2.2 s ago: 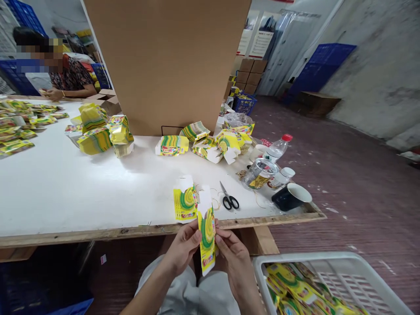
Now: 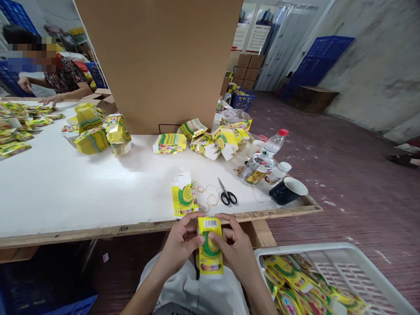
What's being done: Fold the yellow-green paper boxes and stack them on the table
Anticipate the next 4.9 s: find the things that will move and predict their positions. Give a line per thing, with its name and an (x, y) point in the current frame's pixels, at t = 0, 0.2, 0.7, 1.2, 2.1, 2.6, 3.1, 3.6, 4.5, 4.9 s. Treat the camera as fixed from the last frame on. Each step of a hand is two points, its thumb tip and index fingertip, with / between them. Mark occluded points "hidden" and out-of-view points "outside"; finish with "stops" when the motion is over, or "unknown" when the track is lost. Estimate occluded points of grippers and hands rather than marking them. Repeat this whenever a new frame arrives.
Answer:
yellow-green paper box: (211, 246) (220, 256) hidden hidden hidden hidden hidden hidden hidden hidden
yellow-green paper box: (187, 195) (187, 195) (192, 204) (198, 217) (200, 223) (208, 255) (206, 246) (211, 253) hidden hidden
yellow-green paper box: hidden hidden hidden (185, 195) (185, 195) (185, 195) (185, 195) (185, 195) (198, 216) (195, 225)
left hand: (209, 236)/(207, 216) (220, 249)/(220, 225) (199, 227)/(198, 206) (191, 217)/(198, 207) (197, 223)/(187, 206) (207, 257)/(203, 232) (208, 244)/(208, 223) (213, 252)/(212, 224) (193, 220)/(196, 205) (190, 232)/(200, 219)
right hand: (211, 230)/(214, 218) (222, 229)/(218, 222) (219, 217)/(219, 217) (208, 221)/(208, 218) (203, 230)/(207, 221) (216, 231)/(213, 240) (214, 232)/(210, 220) (213, 230)/(211, 222) (210, 220)/(209, 216) (205, 226)/(205, 223)

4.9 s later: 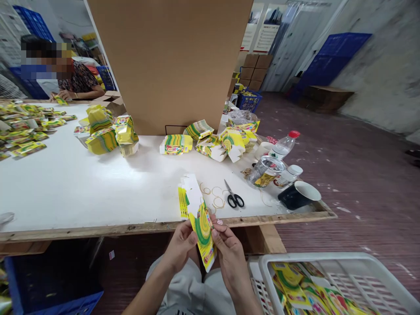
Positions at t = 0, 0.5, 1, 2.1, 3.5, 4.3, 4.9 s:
yellow-green paper box: (203, 227) (204, 227) (214, 254) (218, 254) hidden hidden hidden
yellow-green paper box: hidden (192, 197) (192, 197) (192, 197) (206, 229) (227, 269) (223, 259)
left hand: (198, 234)/(207, 222) (205, 226)/(191, 209) (210, 249)/(207, 217) (220, 250)/(220, 227) (205, 224)/(206, 219) (226, 261)/(224, 233) (222, 252)/(218, 229)
right hand: (213, 229)/(212, 226) (210, 234)/(212, 228) (222, 229)/(220, 237) (225, 234)/(221, 224) (213, 236)/(212, 241) (247, 241)/(245, 231) (220, 238)/(220, 227)

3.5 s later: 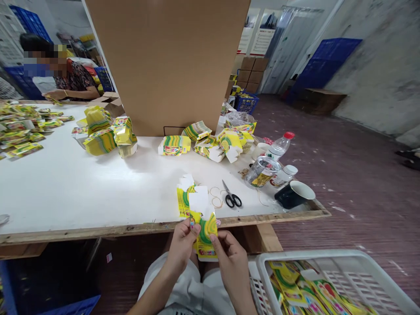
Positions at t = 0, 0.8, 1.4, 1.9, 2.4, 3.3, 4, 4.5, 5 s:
yellow-green paper box: (205, 227) (225, 266) (221, 257) hidden hidden hidden hidden hidden hidden
yellow-green paper box: (188, 196) (188, 196) (188, 196) (195, 204) (206, 218) (213, 242) (214, 246) (218, 253) hidden
yellow-green paper box: hidden hidden hidden hidden (190, 197) (190, 197) (190, 197) (190, 197) (197, 206)
left hand: (204, 223)/(205, 219) (224, 259)/(222, 232) (220, 250)/(216, 229) (198, 221)/(199, 202) (197, 221)/(199, 205) (210, 244)/(204, 218) (212, 241)/(211, 225) (219, 248)/(217, 227) (206, 233)/(206, 210)
right hand: (211, 235)/(211, 240) (244, 239)/(243, 230) (218, 237)/(218, 226) (245, 236)/(243, 239) (217, 223)/(217, 220) (221, 233)/(219, 217) (223, 233)/(217, 225) (221, 231)/(218, 224) (215, 216)/(218, 215)

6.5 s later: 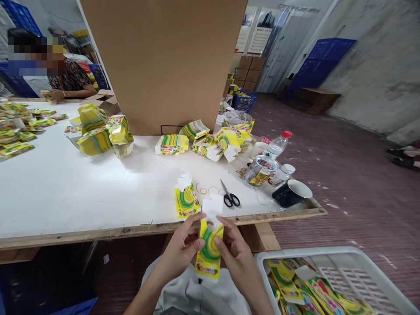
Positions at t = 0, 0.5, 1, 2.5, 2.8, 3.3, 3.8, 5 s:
yellow-green paper box: (210, 243) (215, 255) (211, 250) hidden hidden hidden hidden hidden
yellow-green paper box: (188, 198) (188, 198) (188, 198) (202, 233) (204, 231) (209, 238) (211, 252) (220, 255)
left hand: (208, 240)/(206, 218) (212, 249)/(211, 223) (210, 244)/(212, 221) (200, 227)/(203, 216) (204, 226)/(209, 218) (207, 236)/(203, 214) (209, 243)/(207, 218) (213, 239)/(213, 222)
right hand: (217, 237)/(215, 218) (232, 228)/(230, 220) (214, 237)/(215, 226) (210, 232)/(209, 227) (210, 233)/(211, 226) (218, 232)/(217, 215) (223, 230)/(217, 218) (234, 237)/(228, 229)

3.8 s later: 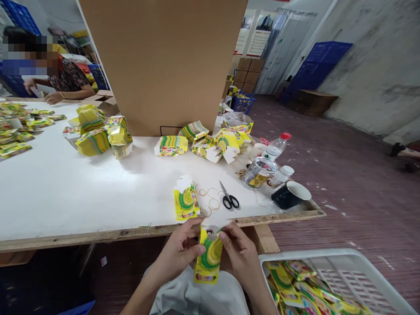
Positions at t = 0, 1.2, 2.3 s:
yellow-green paper box: (209, 255) (218, 258) hidden
yellow-green paper box: (188, 199) (188, 199) (203, 219)
left hand: (208, 246)/(205, 220) (211, 241)/(212, 224) (192, 222)/(194, 209)
right hand: (222, 232)/(216, 220) (233, 239)/(227, 231) (213, 222)/(213, 222)

